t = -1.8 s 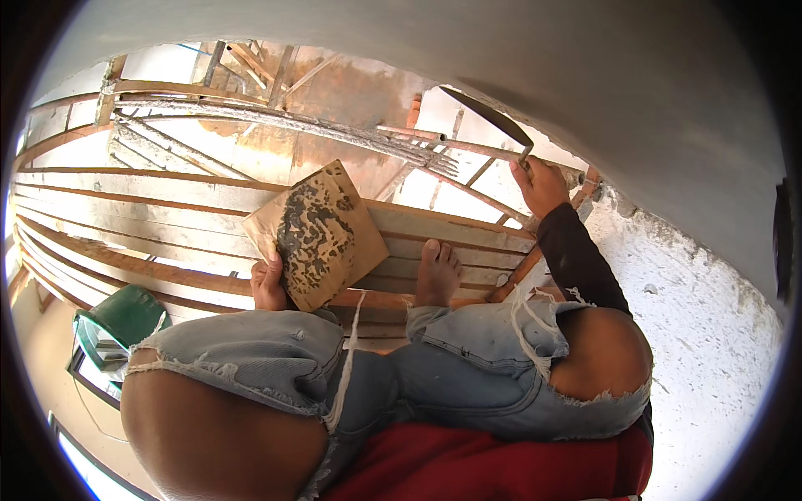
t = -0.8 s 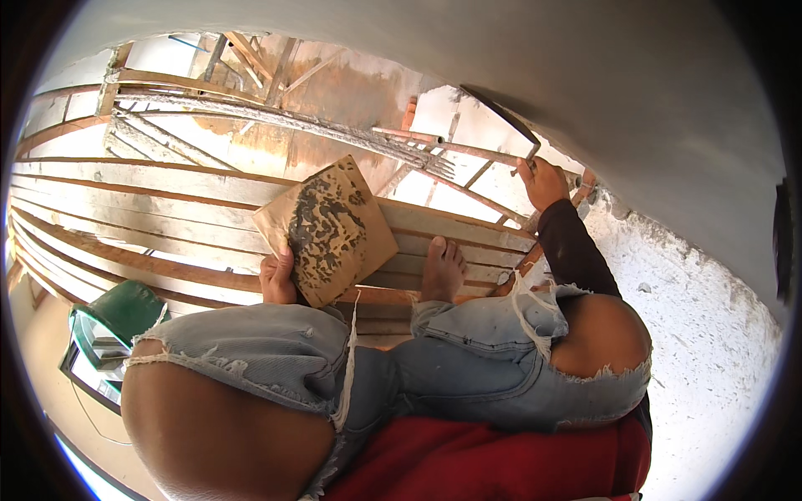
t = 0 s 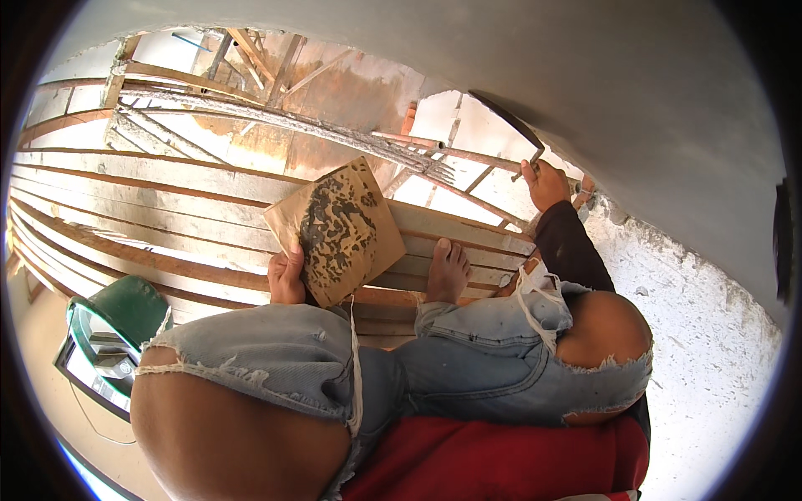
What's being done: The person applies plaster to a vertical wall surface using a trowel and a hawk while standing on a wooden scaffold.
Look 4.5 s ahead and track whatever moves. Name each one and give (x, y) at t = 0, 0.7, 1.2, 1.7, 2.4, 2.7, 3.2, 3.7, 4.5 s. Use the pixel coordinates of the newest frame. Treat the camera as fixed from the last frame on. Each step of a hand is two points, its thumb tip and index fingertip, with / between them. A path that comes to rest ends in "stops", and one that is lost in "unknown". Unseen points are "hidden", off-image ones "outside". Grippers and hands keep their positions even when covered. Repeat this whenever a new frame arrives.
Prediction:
metal trowel with wooden handle: (516, 123) (495, 110) (474, 101) (497, 116) (517, 139) (472, 115) (458, 94) (460, 91) (448, 84)
right hand: (523, 163)/(535, 175) (503, 154)/(516, 166) (492, 146)/(507, 159) (507, 161)/(523, 175) (524, 175)/(537, 183) (488, 166)/(498, 164) (474, 145)/(486, 145) (473, 142)/(488, 146) (458, 137)/(477, 147)

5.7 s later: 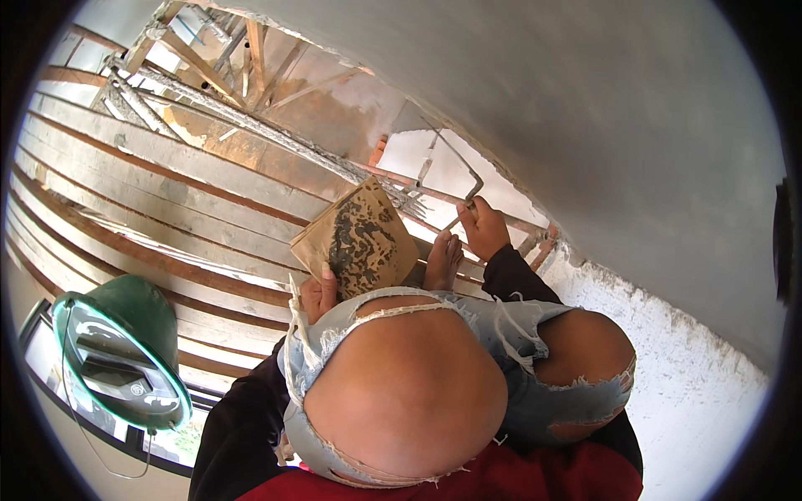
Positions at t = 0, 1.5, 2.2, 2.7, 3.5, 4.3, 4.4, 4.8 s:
metal trowel with wooden handle: (454, 150) (426, 123) (432, 111) (406, 116) (373, 72) (356, 51) (354, 51) (426, 111)
right hand: (457, 207)/(467, 207) (438, 173)/(445, 172) (436, 158)/(443, 159) (409, 152)/(420, 158) (378, 118)/(391, 126) (369, 104)/(383, 115) (366, 101)/(380, 113) (432, 161)/(440, 168)

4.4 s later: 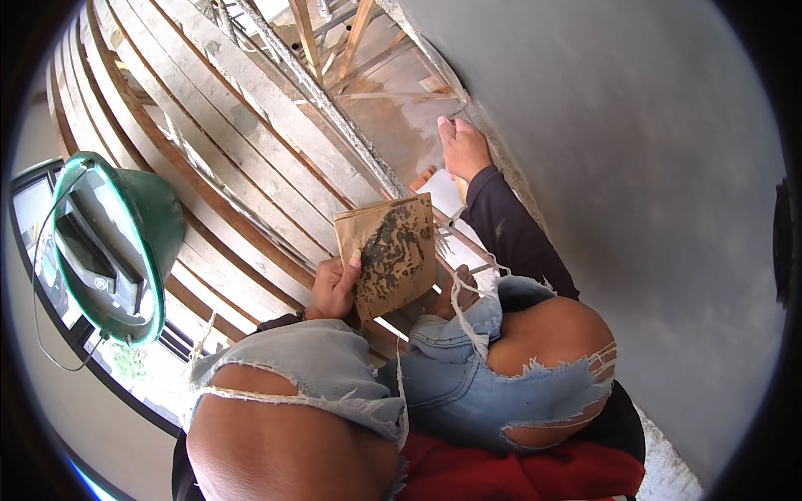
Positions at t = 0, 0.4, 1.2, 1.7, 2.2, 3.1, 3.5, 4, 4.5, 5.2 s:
metal trowel with wooden handle: (447, 71) (491, 150) (494, 139) (502, 162) (503, 163) (515, 193) (518, 191) (512, 184) (498, 156) (498, 148)
right hand: (442, 121)/(449, 137) (481, 197)/(484, 207) (479, 182)/(483, 193) (491, 208)/(495, 217) (491, 208)/(495, 218) (504, 234)/(507, 242) (505, 232)/(508, 238) (498, 227)/(501, 235) (487, 204)/(492, 217) (484, 193)/(488, 202)

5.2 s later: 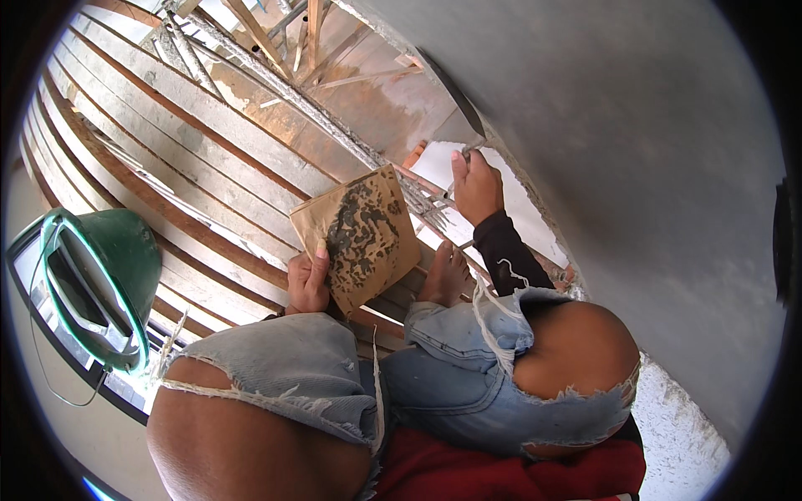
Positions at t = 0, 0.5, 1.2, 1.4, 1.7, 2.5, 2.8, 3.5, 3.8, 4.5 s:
metal trowel with wooden handle: (462, 104) (428, 87) (445, 86) (441, 84) (391, 37) (384, 46) (396, 49) (404, 49) (386, 33) (403, 47)
folded brown paper with plaster stains: (357, 237) (357, 237) (357, 238) (356, 238) (360, 237) (291, 222) (224, 223) (218, 216) (218, 215) (225, 214)
left hand: (318, 247)/(332, 265) (322, 247)/(340, 256) (320, 248)/(336, 259) (321, 247)/(339, 261) (322, 246)/(338, 262) (258, 260)/(277, 272) (200, 266)/(216, 269) (192, 253)/(192, 236) (195, 252)/(190, 236) (203, 248)/(200, 232)
right hand: (455, 154)/(463, 163) (430, 143)/(442, 151) (441, 141)/(452, 147) (436, 138)/(447, 145) (399, 93)/(414, 104) (400, 107)/(418, 107) (402, 105)/(419, 108) (410, 99)/(426, 113) (395, 84)/(413, 97) (405, 96)/(421, 111)

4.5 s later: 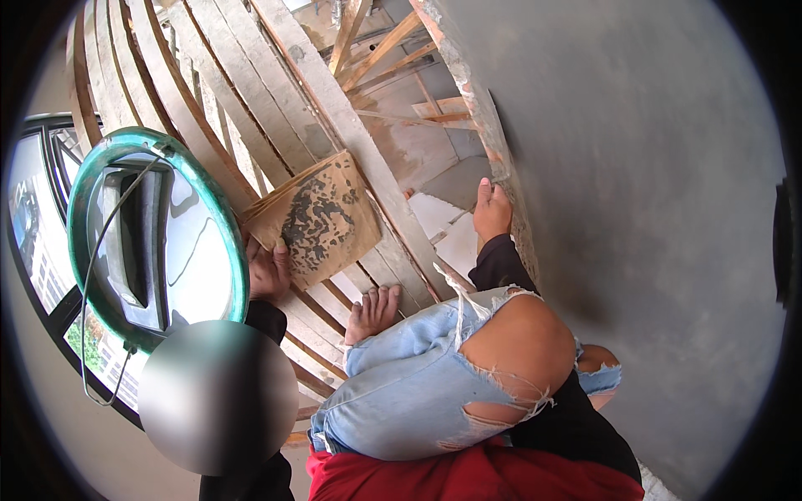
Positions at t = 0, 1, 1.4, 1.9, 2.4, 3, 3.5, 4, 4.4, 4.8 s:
metal trowel with wooden handle: (494, 140) (492, 133) (479, 122) (487, 115) (466, 76) (467, 71) (440, 40) (461, 56) (450, 38) (446, 42)
right hand: (484, 180)/(484, 193) (486, 173)/(487, 184) (474, 166)/(475, 179) (476, 155)/(478, 166) (461, 114)/(461, 134) (467, 114)/(468, 130) (429, 77)/(434, 97) (461, 104)/(462, 118) (447, 78)/(447, 99) (447, 86)/(451, 103)

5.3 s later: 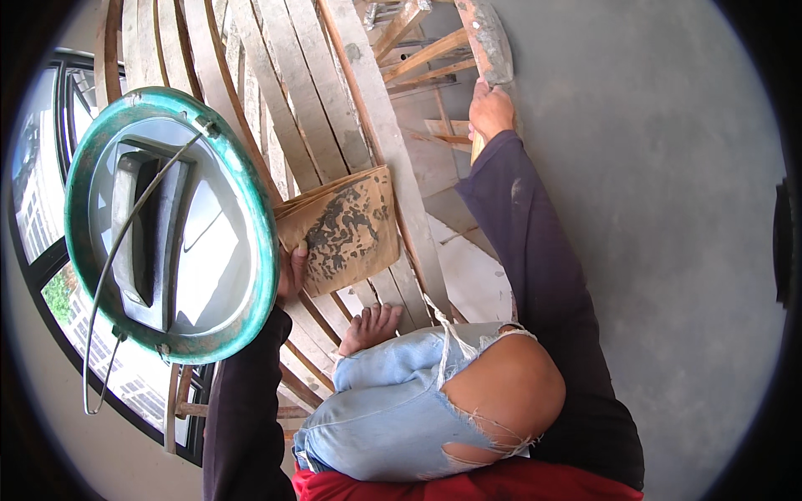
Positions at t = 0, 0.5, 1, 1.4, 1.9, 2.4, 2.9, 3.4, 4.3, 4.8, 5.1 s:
metal trowel with wooden handle: (489, 48) (495, 62) (486, 53) (490, 45) (489, 56) (492, 83) (490, 87) (508, 133) (500, 124) (507, 145) (496, 109)
right hand: (480, 81)/(474, 103) (492, 107)/(486, 125) (480, 94)/(478, 112) (487, 80)/(481, 100) (484, 90)/(474, 111) (479, 125)/(473, 145) (479, 126)/(472, 144) (495, 178)/(494, 187) (487, 171)/(488, 181) (494, 189)/(494, 199) (488, 145)/(482, 165)

